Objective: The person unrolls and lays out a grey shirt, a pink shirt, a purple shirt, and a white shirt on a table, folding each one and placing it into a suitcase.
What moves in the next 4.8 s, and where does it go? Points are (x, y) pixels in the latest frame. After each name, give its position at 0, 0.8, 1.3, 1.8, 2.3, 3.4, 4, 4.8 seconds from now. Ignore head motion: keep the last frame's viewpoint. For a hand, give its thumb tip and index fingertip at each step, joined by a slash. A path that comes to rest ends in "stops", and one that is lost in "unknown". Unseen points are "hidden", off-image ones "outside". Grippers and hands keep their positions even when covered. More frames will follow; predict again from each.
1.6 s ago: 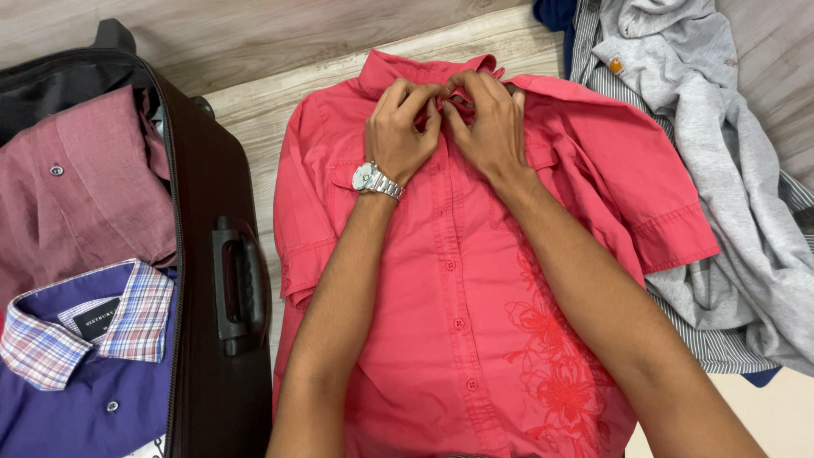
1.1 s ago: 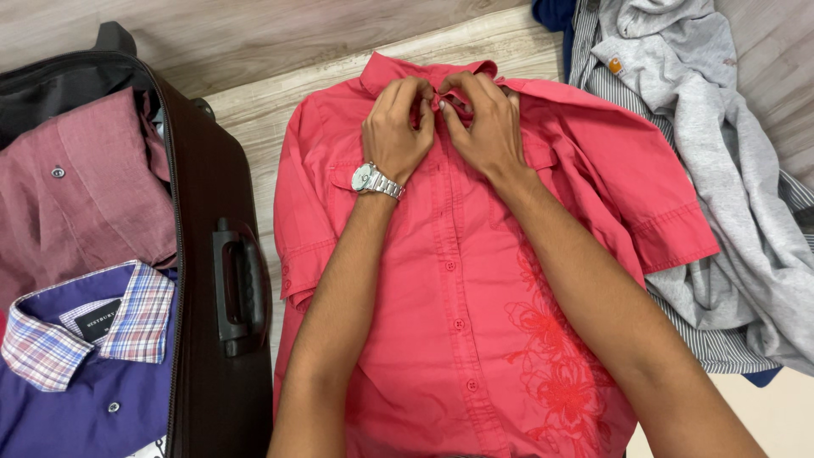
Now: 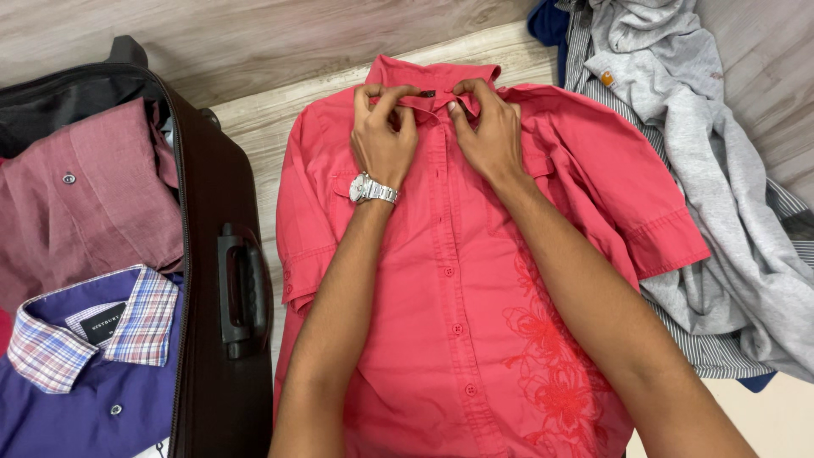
left hand: (403, 104)/(410, 87) (425, 131)/(427, 123) (423, 126)/(421, 120) (430, 133)/(425, 131) (430, 133)/(421, 129) (426, 130)/(422, 124) (359, 126)/(360, 116) (417, 165)/(393, 130)
right hand: (452, 105)/(459, 92) (440, 131)/(434, 103) (440, 139)/(439, 121) (445, 133)/(452, 123) (445, 134)/(450, 122) (444, 124)/(455, 121) (441, 103)/(449, 101) (448, 129)/(459, 100)

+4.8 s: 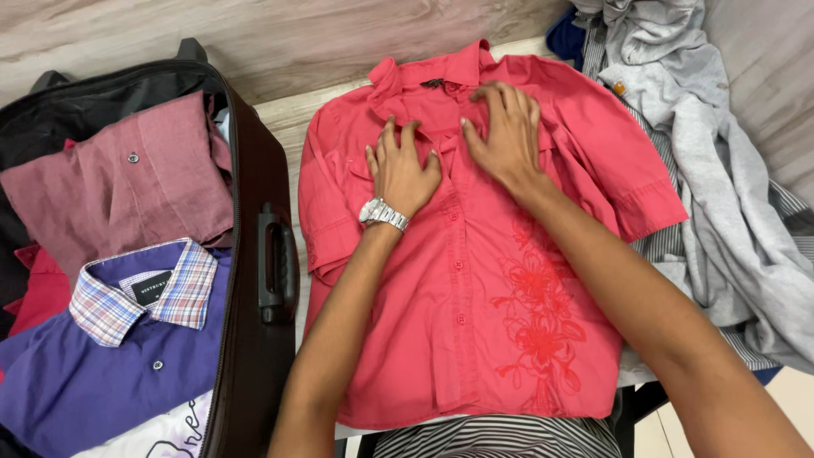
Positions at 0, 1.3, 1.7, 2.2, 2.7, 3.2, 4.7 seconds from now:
coral pink button-up shirt: (464, 235) (469, 215) (471, 215) (475, 215) (474, 217) (473, 216) (482, 203)
left hand: (433, 157)/(413, 123) (459, 193)/(468, 172) (470, 193)/(467, 179) (467, 186)/(462, 178) (474, 183)/(468, 176) (464, 190)/(462, 182) (479, 191)/(477, 184)
right hand: (464, 123)/(475, 97) (483, 191)/(487, 172) (483, 190)/(480, 168) (484, 186)/(485, 179) (487, 197)/(484, 179) (483, 188)/(494, 184) (502, 166)/(509, 137)

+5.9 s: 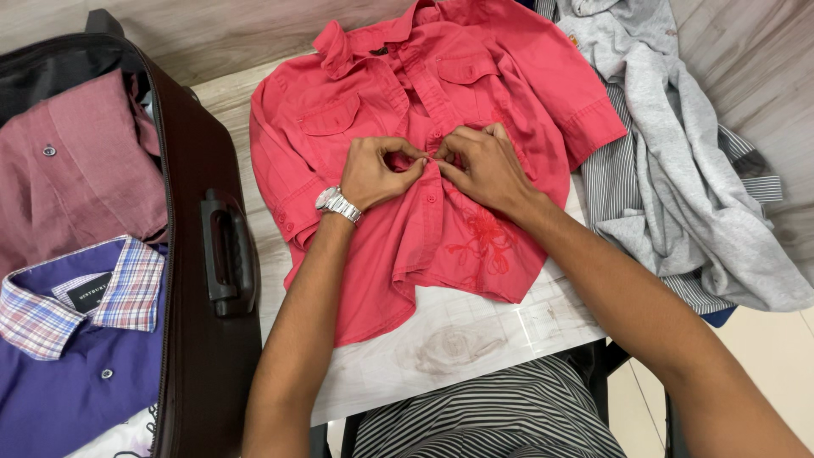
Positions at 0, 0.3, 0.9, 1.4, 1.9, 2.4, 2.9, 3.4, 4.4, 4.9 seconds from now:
coral pink button-up shirt: (430, 165) (426, 159) (438, 141) (429, 143) (430, 146) (430, 146) (440, 152) (427, 156) (438, 224) (439, 224)
left hand: (421, 161)/(420, 153) (412, 167)/(409, 163) (446, 175)/(454, 158) (426, 173)/(428, 159) (423, 162)/(423, 155) (422, 160)/(422, 152) (422, 158)/(424, 151) (356, 124)/(370, 126) (416, 131)/(426, 126) (353, 91)/(342, 104)
right hand: (439, 169)/(444, 159) (449, 131)/(461, 131) (464, 115)/(467, 98) (437, 168)/(436, 143) (445, 171)/(433, 149) (447, 165)/(448, 156) (482, 103)/(492, 107) (525, 69)/(519, 62) (530, 109)/(507, 108) (495, 82)/(498, 82)

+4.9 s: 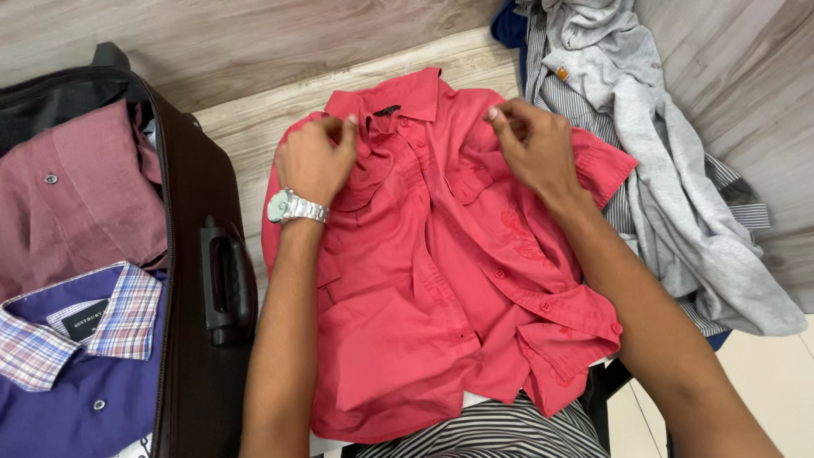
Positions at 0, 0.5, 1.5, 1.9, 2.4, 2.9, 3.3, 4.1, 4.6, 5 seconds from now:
coral pink button-up shirt: (435, 248) (434, 260) (452, 230) (453, 226) (482, 206) (551, 151) (557, 136) (542, 148) (495, 160) (466, 164)
left hand: (353, 120)/(342, 131) (428, 120)/(399, 97) (434, 43)/(431, 21) (427, 56)/(423, 35) (459, 39)/(458, 20) outside outside (562, 7)/outside (468, 7)/outside (401, 34)/(390, 16)
right hand: (489, 113)/(492, 113) (439, 116)/(437, 110) (481, 97)/(453, 88) (451, 118)/(427, 116) (479, 94)/(447, 96) (600, 28)/(582, 14) (601, 26)/(584, 8) (572, 49)/(542, 45) (514, 103)/(475, 115) (509, 134)/(460, 157)

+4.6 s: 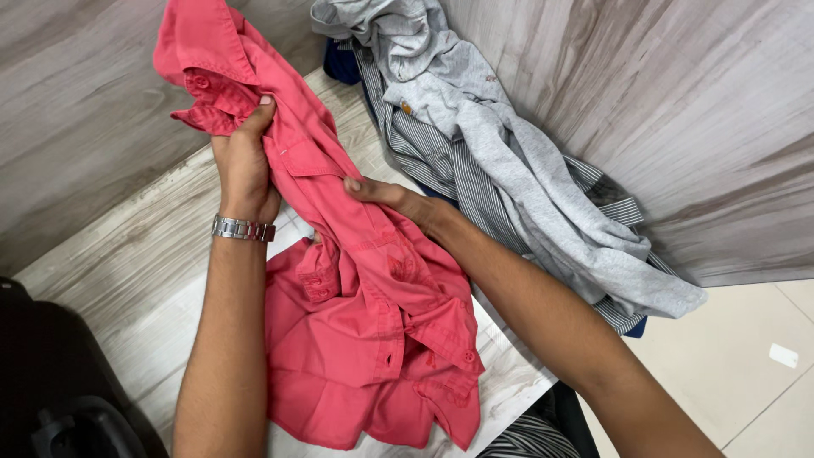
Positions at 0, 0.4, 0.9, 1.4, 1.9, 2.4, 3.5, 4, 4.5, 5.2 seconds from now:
coral pink button-up shirt: (356, 242) (328, 254) (342, 255) (509, 126) (444, 134) (443, 140) (169, 336) stops
left hand: (266, 105)/(252, 84) (209, 146)/(194, 127) (229, 137)/(215, 123) outside (432, 56)/(380, 1) (404, 97)/(371, 34) outside outside outside outside
right hand: (353, 182)/(329, 192) (364, 207)/(332, 234) (392, 286)/(328, 236) (495, 160)/outside (416, 155)/(449, 63) (417, 151)/(448, 77) outside outside outside outside

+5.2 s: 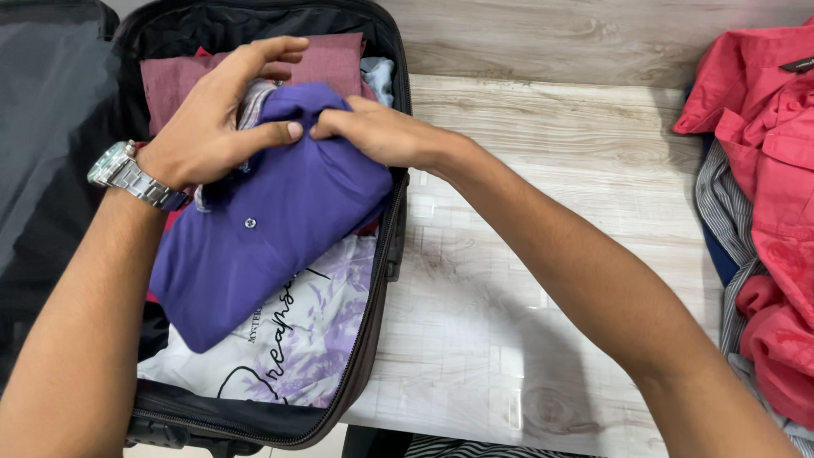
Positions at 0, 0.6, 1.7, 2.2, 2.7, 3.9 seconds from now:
purple shirt with plaid collar: (267, 214) (559, 111) (537, 244) (537, 232) (556, 203) (585, 206)
left hand: (298, 139)/(302, 45) (395, 186)/(433, 147) (544, 230)/(530, 171) (522, 180)/(517, 158) (565, 151)/(543, 142) (576, 178)/(596, 162)
right hand: (317, 126)/(321, 131) (772, 39)/(716, 46) (639, 196)/(647, 154) (609, 208)/(633, 172) (670, 148)/(682, 130) (724, 235)/(696, 208)

